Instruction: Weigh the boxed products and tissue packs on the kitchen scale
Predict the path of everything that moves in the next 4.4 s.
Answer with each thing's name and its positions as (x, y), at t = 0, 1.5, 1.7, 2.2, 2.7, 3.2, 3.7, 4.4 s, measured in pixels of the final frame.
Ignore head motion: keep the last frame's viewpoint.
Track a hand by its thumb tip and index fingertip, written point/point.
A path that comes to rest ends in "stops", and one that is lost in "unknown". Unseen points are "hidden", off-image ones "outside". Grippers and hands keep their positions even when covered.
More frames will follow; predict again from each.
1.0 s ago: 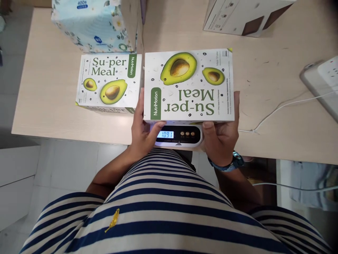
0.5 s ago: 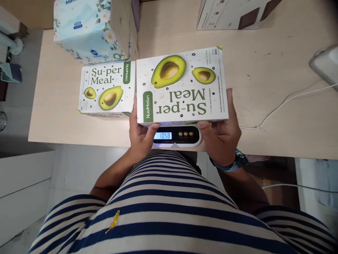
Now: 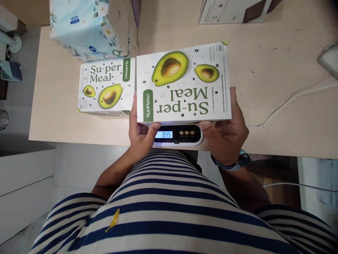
left hand: (158, 128)/(136, 99) (144, 147)/(141, 111) (138, 161)/(134, 113) (132, 159)/(127, 115) (124, 159)/(124, 112) (135, 150)/(130, 112) (146, 148)/(127, 108) (152, 156)/(123, 118)

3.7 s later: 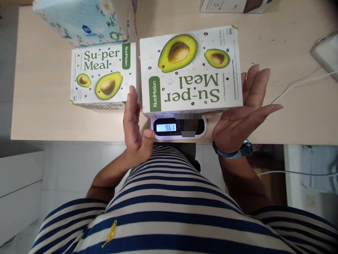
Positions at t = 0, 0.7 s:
left hand: (152, 141)/(130, 96) (158, 149)/(127, 106)
right hand: (270, 117)/(257, 67) (253, 115)/(259, 68)

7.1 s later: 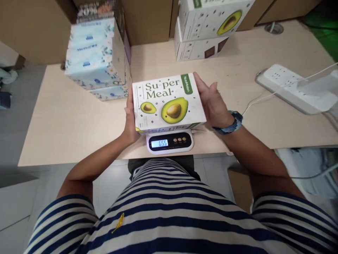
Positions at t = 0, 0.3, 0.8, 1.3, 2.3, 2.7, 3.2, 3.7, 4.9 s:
white avocado Su-per Meal box: (168, 103) (172, 103) (174, 101) (177, 100) (167, 107) (173, 103) (172, 102) outside outside
left hand: (125, 109)/(136, 83) (131, 111)/(134, 87) (132, 101)/(137, 84) unknown
right hand: (224, 74)/(190, 67) (213, 84)/(194, 70) (203, 91)/(193, 71) (216, 79)/(187, 84) (196, 79)/(165, 84) (206, 80)/(175, 85) (238, 86)/(199, 77) unknown

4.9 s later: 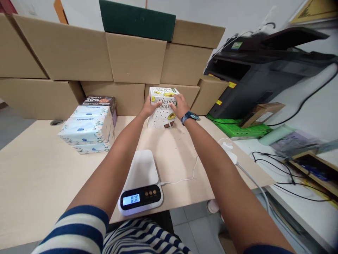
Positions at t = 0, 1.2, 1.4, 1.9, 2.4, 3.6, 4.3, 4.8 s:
white avocado Su-per Meal box: (164, 99) (166, 108) stops
blue floral Manhua tissue pack: (84, 130) (85, 139) (118, 152) (145, 165) (146, 163) (153, 159) (177, 132) (167, 135)
blue floral Manhua tissue pack: (91, 147) (91, 147) (91, 147) (91, 147) (91, 147) (91, 147) (91, 147) (102, 142)
left hand: (161, 103)/(156, 96) (43, 133)/(79, 125) (72, 178)/(99, 145) (113, 179)/(128, 155) (88, 174)/(107, 155) (125, 188)/(143, 151) (114, 162)/(115, 144) (82, 139)/(94, 132)
right hand: (171, 105)/(170, 97) (104, 140)/(106, 124) (144, 167)/(138, 138) (168, 177)/(163, 153) (190, 173)/(185, 153) (184, 171)/(178, 142) (171, 142)/(171, 130) (145, 145)/(150, 130)

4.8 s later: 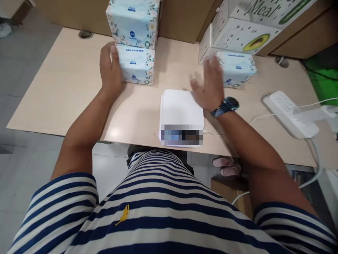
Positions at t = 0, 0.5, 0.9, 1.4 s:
blue floral Manhua tissue pack: (135, 65) (140, 41) (195, 95) (195, 96)
left hand: (114, 52)/(123, 48) (96, 54)/(109, 17) (170, 116)/(178, 79) (146, 82)/(158, 70)
right hand: (190, 80)/(202, 58) (159, 43)/(154, 46) (228, 98)/(217, 109) (268, 81)/(222, 103)

